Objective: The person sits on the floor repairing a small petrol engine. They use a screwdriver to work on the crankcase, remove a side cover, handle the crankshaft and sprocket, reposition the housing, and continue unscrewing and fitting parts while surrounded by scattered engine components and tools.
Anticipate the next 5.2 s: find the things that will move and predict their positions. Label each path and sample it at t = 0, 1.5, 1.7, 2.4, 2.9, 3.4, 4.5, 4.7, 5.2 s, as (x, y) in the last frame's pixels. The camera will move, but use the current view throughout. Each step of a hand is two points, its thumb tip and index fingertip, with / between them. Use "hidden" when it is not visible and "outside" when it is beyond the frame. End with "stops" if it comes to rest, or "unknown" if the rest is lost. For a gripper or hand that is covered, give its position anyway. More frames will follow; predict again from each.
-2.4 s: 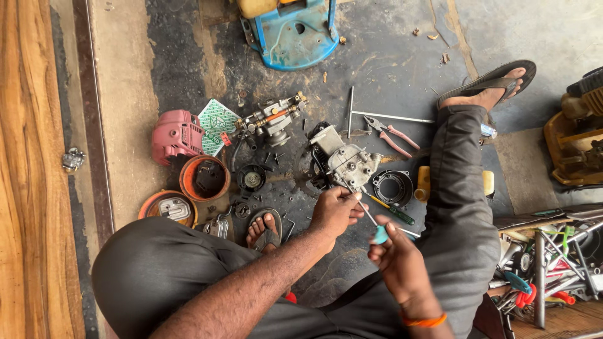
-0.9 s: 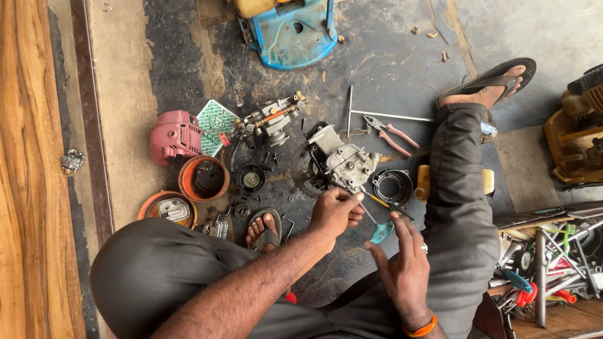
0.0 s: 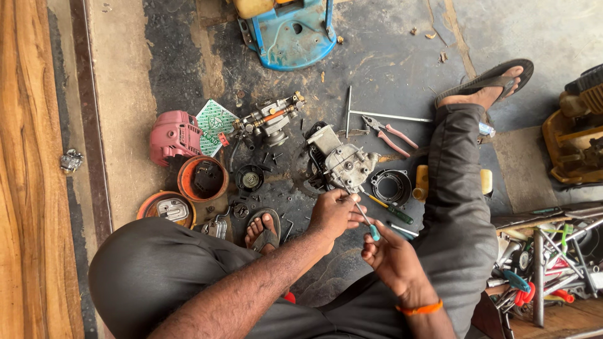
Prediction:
left hand: (355, 196)/(357, 201) (351, 188)/(353, 197) (350, 188)/(352, 196) stops
right hand: (387, 222)/(380, 212) (392, 229)/(384, 216) (383, 225)/(370, 215) (375, 240)/(394, 213) (374, 238)/(393, 211) (364, 245)/(394, 214) (362, 241)/(376, 215) (369, 231)/(368, 218) (374, 226)/(361, 224)

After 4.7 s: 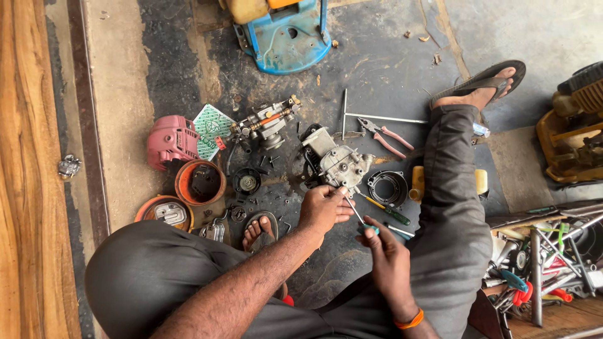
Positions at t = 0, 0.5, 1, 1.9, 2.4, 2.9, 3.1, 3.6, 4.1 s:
teal T-handle screwdriver: (361, 219) (357, 221) (359, 220) (358, 213) (356, 209) (359, 209) (358, 209) (355, 217) (352, 236)
left hand: (343, 189)/(346, 197) (343, 188)/(345, 197) (343, 191)/(349, 197) (337, 116)/(317, 111) (343, 121)/(328, 128) (344, 120)/(329, 130) (343, 121)/(328, 131) (341, 129)/(331, 142) (339, 129)/(332, 142)
right hand: (366, 233)/(365, 219) (371, 227)/(358, 226) (359, 234)/(367, 225) (356, 219)/(348, 208) (349, 226)/(358, 202) (352, 221)/(359, 205) (354, 210)/(358, 219) (353, 212)/(360, 237) (351, 211)/(356, 236)

